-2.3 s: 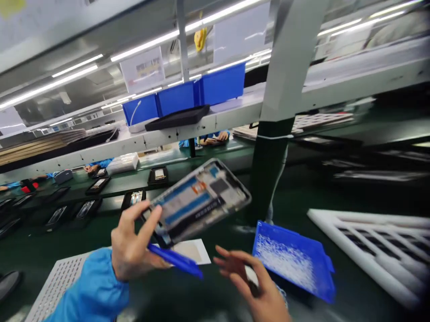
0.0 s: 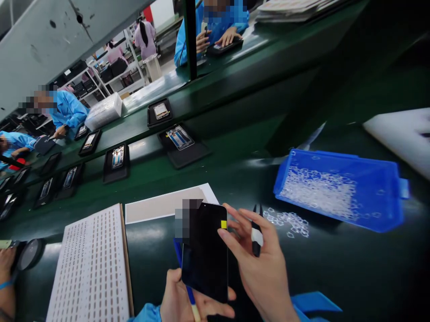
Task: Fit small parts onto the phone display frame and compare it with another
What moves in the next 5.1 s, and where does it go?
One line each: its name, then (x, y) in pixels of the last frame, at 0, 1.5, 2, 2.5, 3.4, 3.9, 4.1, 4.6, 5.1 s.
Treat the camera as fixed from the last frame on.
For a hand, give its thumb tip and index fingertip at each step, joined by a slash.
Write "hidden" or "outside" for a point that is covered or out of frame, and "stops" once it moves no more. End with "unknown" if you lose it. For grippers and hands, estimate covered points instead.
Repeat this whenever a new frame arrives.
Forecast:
phone display frame with blue strips: (205, 252) (239, 283) (240, 283) (239, 283) (239, 285) (239, 286) (237, 287) (234, 289) (236, 292)
blue pen-shaped tool: (187, 282) (253, 282) (255, 284) (264, 296) (256, 292) (151, 247) (152, 242) (245, 273) (247, 277)
black tweezers with white tape: (257, 235) hidden hidden hidden (199, 225) hidden hidden hidden (212, 227)
left hand: (177, 264)/(220, 281) (217, 249)/(224, 231) (219, 250)/(225, 231) (219, 252)/(228, 236) (218, 251)/(226, 237) (166, 243)/(203, 251) (170, 229)/(198, 242) (209, 239)/(224, 233) (207, 241)/(223, 237)
right hand: (221, 227)/(237, 212) (250, 239)/(229, 240) (240, 250)/(244, 236) unknown

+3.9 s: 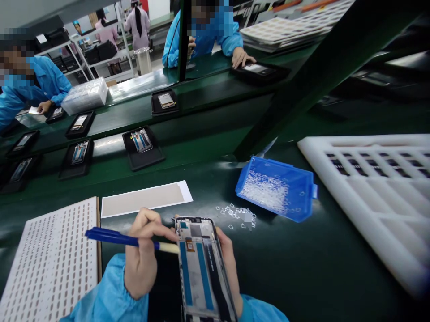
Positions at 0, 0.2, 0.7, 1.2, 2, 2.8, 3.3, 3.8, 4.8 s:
phone display frame with blue strips: (204, 270) (202, 271) (199, 273) (201, 275) (211, 275) (212, 264) (223, 258) (234, 253) (197, 278)
phone display frame with blue strips: (141, 140) (141, 140) (141, 140) (141, 140) (141, 140) (141, 140) (112, 152) (134, 273) (130, 265)
black tray: (143, 148) (143, 148) (143, 148) (143, 148) (143, 148) (143, 148) (118, 158) (142, 298) (139, 275)
blue pen-shaped tool: (128, 240) (129, 235) (209, 259) (211, 262) (205, 266) (151, 180) (139, 178) outside (134, 255)
black tweezers with white tape: hidden hidden hidden (186, 219) (176, 222) (178, 223) hidden hidden hidden
left hand: (144, 235)/(177, 241) (149, 221)/(173, 233) (182, 231)/(195, 224) (181, 232)/(195, 228) (183, 234)/(192, 228) (146, 181)/(145, 171) (127, 178)/(128, 173) outside (145, 262)/(147, 252)
right hand: (206, 225)/(191, 230) (209, 224)/(185, 229) (209, 228)/(207, 235) (211, 232)/(192, 225) (205, 252)/(218, 233) (208, 227)/(189, 222) unknown

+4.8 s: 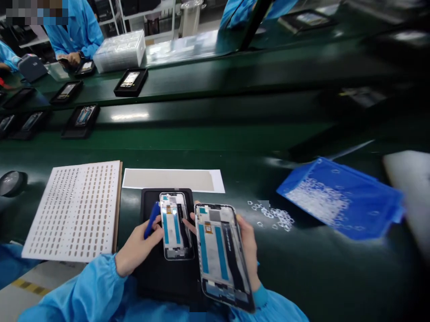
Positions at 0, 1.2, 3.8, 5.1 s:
phone display frame with blue strips: (222, 255) (238, 264) hidden (237, 267)
phone display frame with blue strips: (175, 225) (193, 248) stops
blue pen-shaped tool: (153, 219) (159, 252) (159, 247) (161, 248)
left hand: (165, 228)/(164, 220) (171, 247)/(166, 223) stops
right hand: (229, 210)/(204, 207) (259, 223)/(221, 212) unknown

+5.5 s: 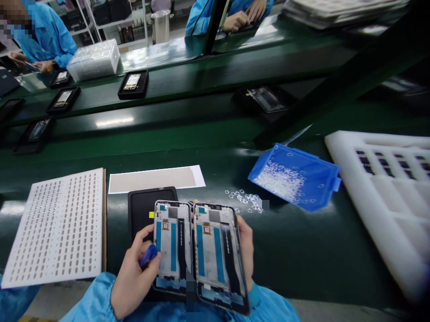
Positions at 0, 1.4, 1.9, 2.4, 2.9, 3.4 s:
phone display frame with blue strips: (220, 257) (219, 254) (220, 252) (221, 250) (219, 248) (194, 208)
phone display frame with blue strips: (173, 247) (175, 247) (175, 247) (169, 241) stops
blue pen-shaped tool: (148, 256) (151, 256) (149, 256) (143, 244) (159, 284) (155, 301)
left hand: (159, 248)/(154, 225) (161, 249)/(156, 226) (161, 248)/(155, 225) (157, 242)/(149, 221) (156, 259)/(161, 238) (175, 257)/(196, 242)

